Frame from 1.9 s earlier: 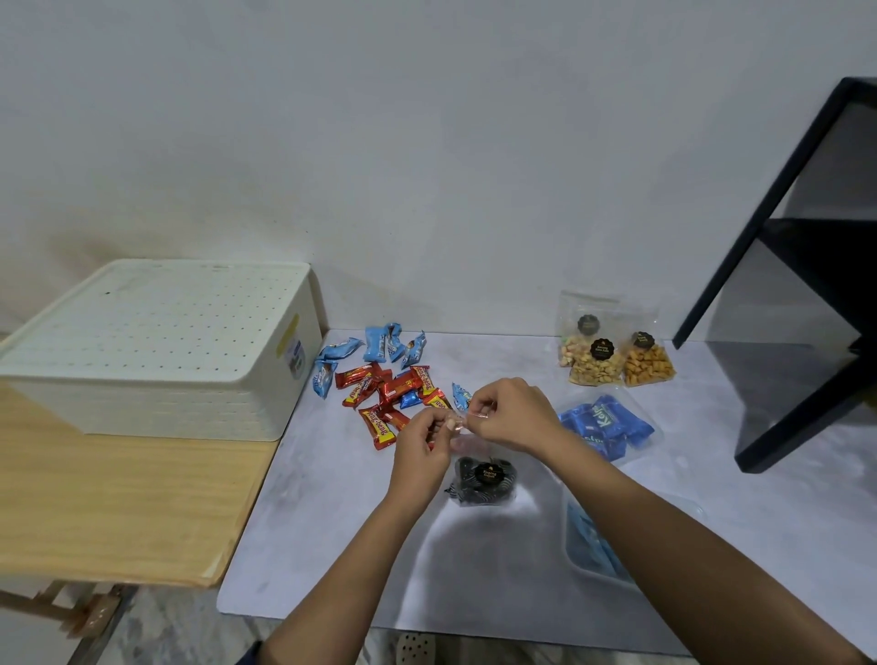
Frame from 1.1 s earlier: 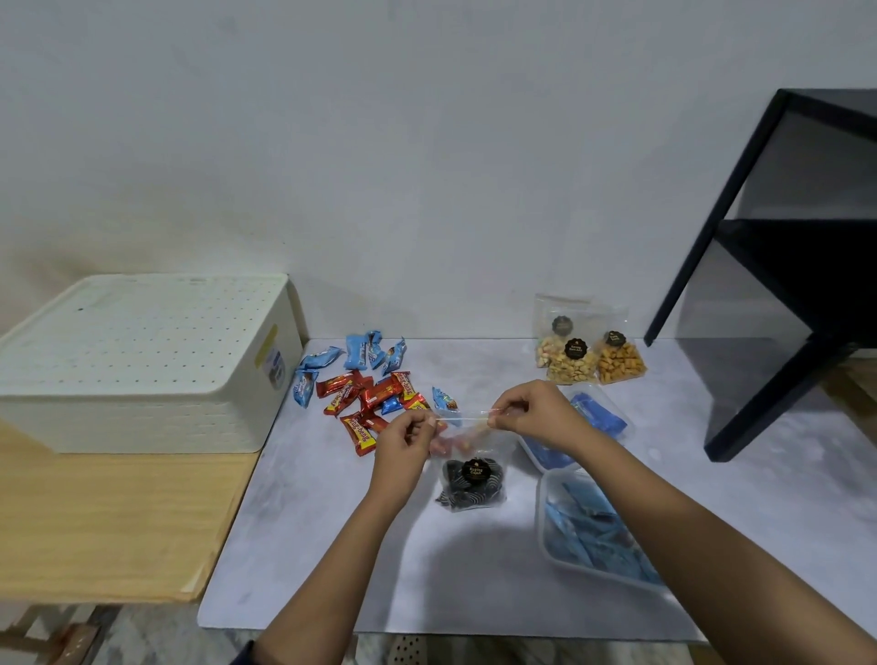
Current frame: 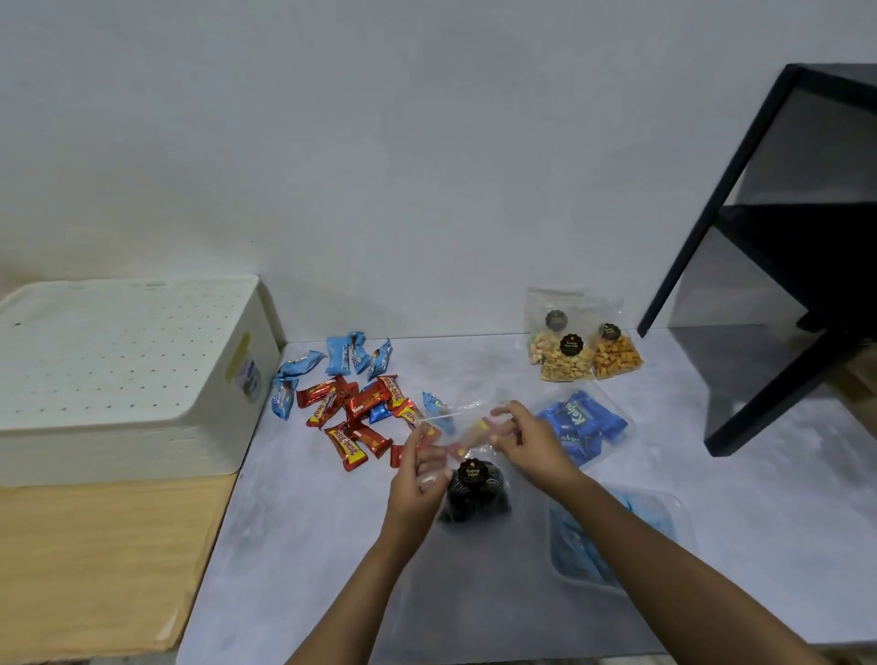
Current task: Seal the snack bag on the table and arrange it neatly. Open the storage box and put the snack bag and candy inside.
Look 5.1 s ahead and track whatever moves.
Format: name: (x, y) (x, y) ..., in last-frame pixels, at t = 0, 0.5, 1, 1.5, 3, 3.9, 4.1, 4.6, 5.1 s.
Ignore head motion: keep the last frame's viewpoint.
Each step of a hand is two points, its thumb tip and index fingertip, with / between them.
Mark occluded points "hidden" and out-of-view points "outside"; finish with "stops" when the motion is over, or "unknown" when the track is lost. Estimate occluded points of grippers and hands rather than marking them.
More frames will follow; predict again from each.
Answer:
clear bag of dark snacks: (473, 477) (459, 384) (614, 337) (640, 351) (627, 363) hidden hidden hidden hidden
white perforated box lid: (110, 350) (110, 350) (110, 350) (110, 350) (110, 350) (110, 350) (110, 350) (89, 354) (85, 354)
left hand: (450, 468)/(428, 422) (439, 372)/(412, 328) (591, 331)/(574, 283) (623, 338)/(601, 305) (608, 349)/(589, 331) (30, 484)/(0, 438) outside outside outside
right hand: (491, 439)/(489, 419) (479, 350)/(491, 312) (632, 303)/(643, 287) (650, 311)/(659, 298) (632, 344)/(626, 331) (207, 437)/(222, 392) (158, 389)/(170, 348) (159, 341)/(184, 307) (162, 361)/(208, 339)

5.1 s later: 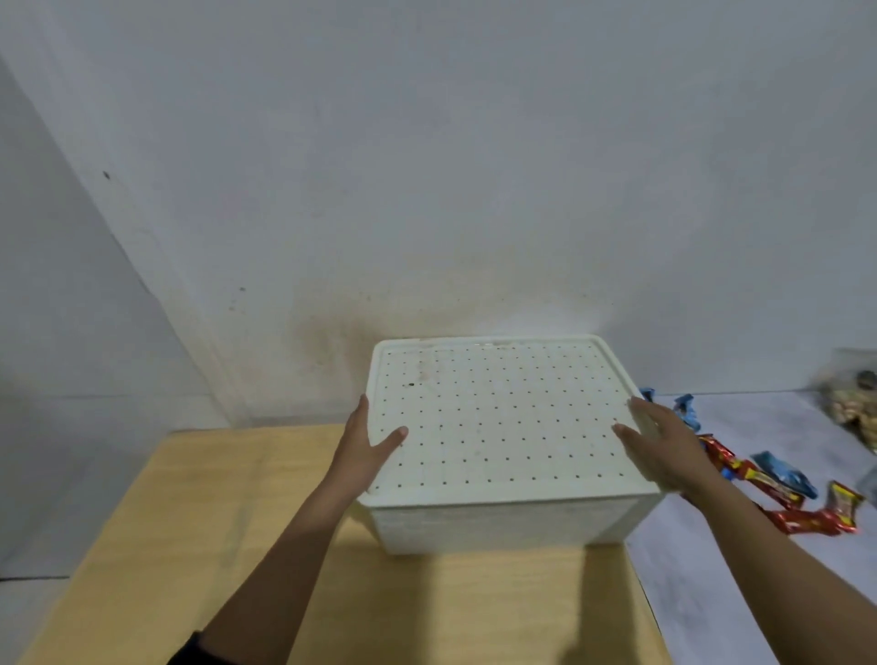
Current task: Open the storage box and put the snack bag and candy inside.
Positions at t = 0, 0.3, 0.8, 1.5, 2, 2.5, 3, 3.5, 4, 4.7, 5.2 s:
white perforated box lid: (500, 415) (498, 406) (498, 383) (287, 501) (113, 651) (207, 622) (191, 626) (279, 525) stops
left hand: (406, 425)/(365, 391) (402, 418)/(360, 381) (414, 418)/(358, 369) outside outside outside outside (205, 429)/(175, 397) (772, 402)/(718, 351) outside outside/(869, 361)
right hand: (615, 426)/(629, 403) (615, 422)/(632, 395) (653, 411)/(673, 372) (453, 487)/(464, 411) (219, 590)/(248, 511) (272, 588)/(292, 536) (265, 579)/(283, 515) (352, 421)/(355, 387) outside outside outside

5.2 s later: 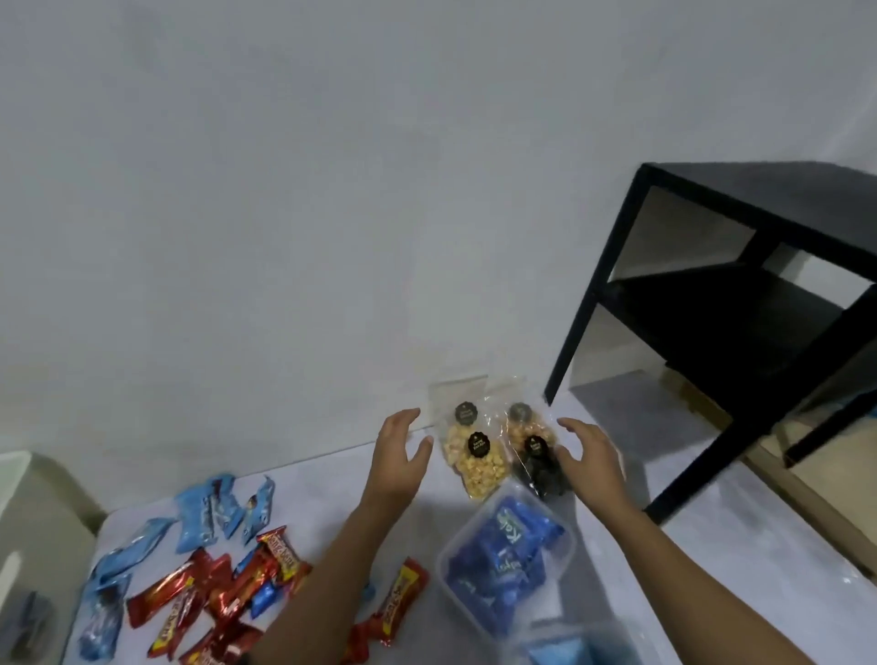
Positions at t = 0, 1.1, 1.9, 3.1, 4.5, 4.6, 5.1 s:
clear bag of dark snacks: (540, 458) (548, 419) (56, 519) outside outside stops
clear bag of pale yellow snacks: (481, 461) (483, 432) outside outside outside hidden hidden
left hand: (427, 436)/(420, 409) (469, 407)/(480, 392) outside outside (337, 426)/(326, 411) (396, 424)/(381, 410) (458, 403)/(432, 403)
right hand: (559, 448)/(556, 424) (566, 389)/(563, 373) outside outside (424, 417)/(415, 405) (493, 416)/(483, 403) (529, 404)/(538, 396)

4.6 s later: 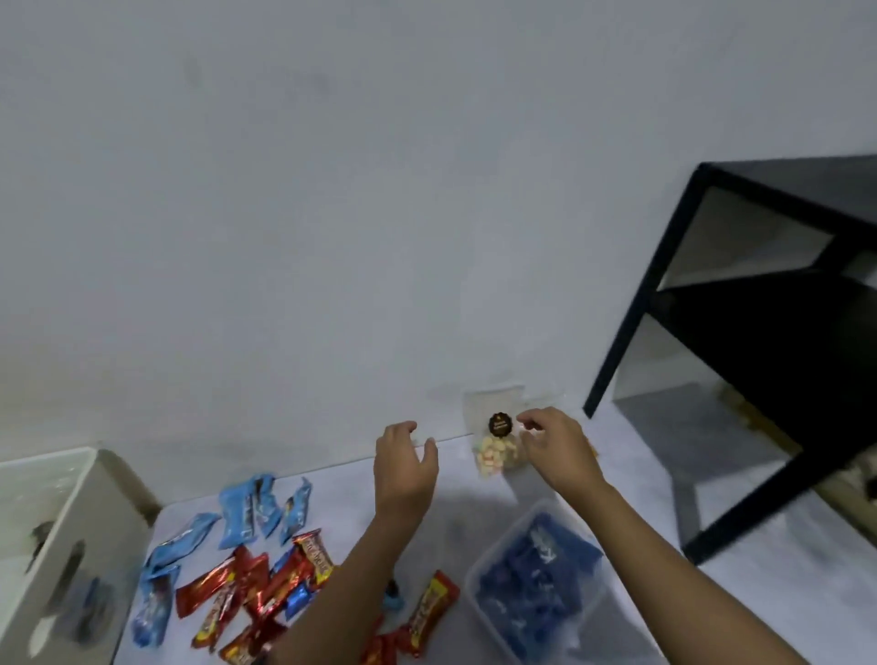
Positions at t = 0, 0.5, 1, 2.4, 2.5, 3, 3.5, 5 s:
clear bag of white snacks: (497, 436) (503, 434) (503, 441) outside outside outside outside (45, 523)
clear bag of orange snacks: (560, 447) (560, 441) (556, 456) (10, 503) outside outside outside outside
left hand: (428, 435)/(414, 420) (492, 415)/(466, 414) (493, 418)/(477, 410) outside outside outside outside outside
right hand: (528, 432)/(518, 417) (568, 418)/(578, 410) (557, 426)/(562, 405) (78, 388)/(61, 401) outside outside outside (58, 567)/(55, 571)

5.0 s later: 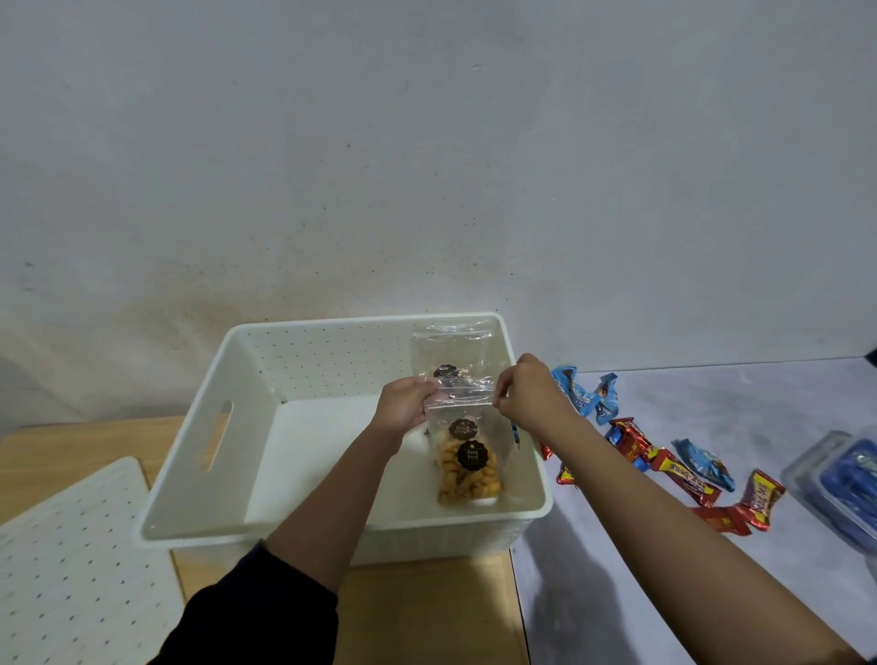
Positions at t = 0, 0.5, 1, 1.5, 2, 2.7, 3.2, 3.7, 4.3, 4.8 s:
clear tub of dark blue candy packets: (850, 487) (850, 487) (850, 487) (850, 487) (868, 491) outside outside outside outside (529, 380)
clear tub of light blue candy packets: hidden hidden outside outside outside outside outside outside outside (545, 298)
left hand: (436, 385)/(441, 388) (435, 381)/(438, 385) (607, 326)/(593, 317) (867, 468)/(830, 440) (873, 511)/(816, 458) outside/(857, 504) outside outside outside/(871, 377) (485, 322)/(455, 245)
right hand: (498, 397)/(498, 399) (502, 401)/(496, 403) (693, 371)/(674, 342) outside outside outside outside outside outside (564, 274)/(584, 207)

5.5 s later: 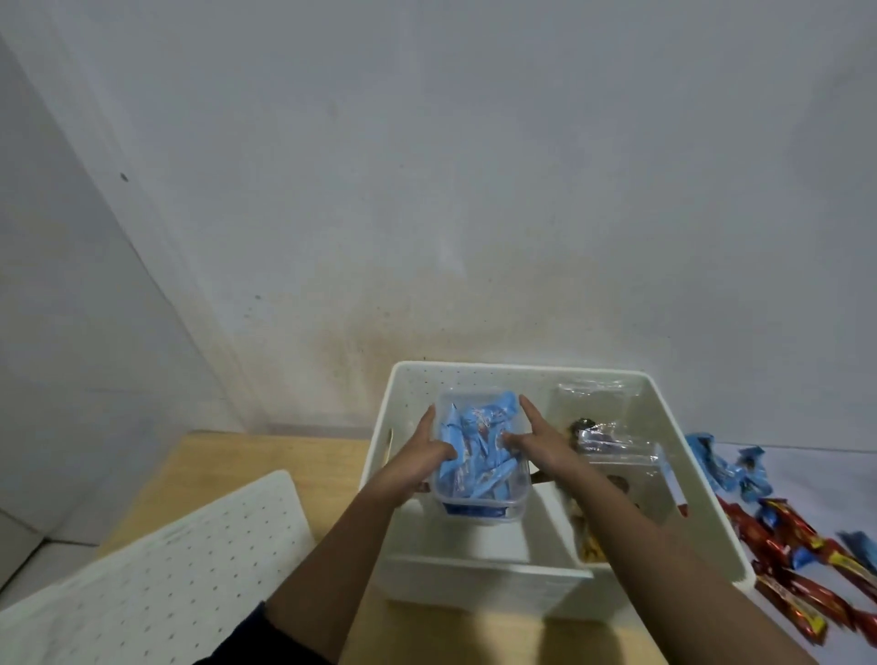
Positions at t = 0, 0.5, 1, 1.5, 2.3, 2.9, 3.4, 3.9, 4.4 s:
clear tub of dark blue candy packets: (478, 509) (480, 523) (480, 523) (441, 513) (429, 491) stops
clear tub of light blue candy packets: (480, 450) (481, 463) (481, 464) (442, 454) stops
pile of red and blue wrapped candies: (781, 535) (781, 535) (781, 535) (781, 535) (781, 535) (781, 535) (789, 540) (779, 532) (743, 503)
left hand: (456, 452)/(439, 403) (460, 465)/(440, 419) (391, 405)/(383, 381) (387, 405)/(391, 381) (488, 365)/(482, 340) outside/(845, 451) (734, 497)/(663, 460) (829, 571)/(742, 479) (758, 507)/(693, 447)
right hand: (504, 440)/(519, 396) (505, 456)/(519, 413) (502, 450)/(521, 414) (457, 439)/(482, 404) (578, 392)/(576, 360) outside outside (825, 592)/(818, 510) (772, 524)/(773, 461)

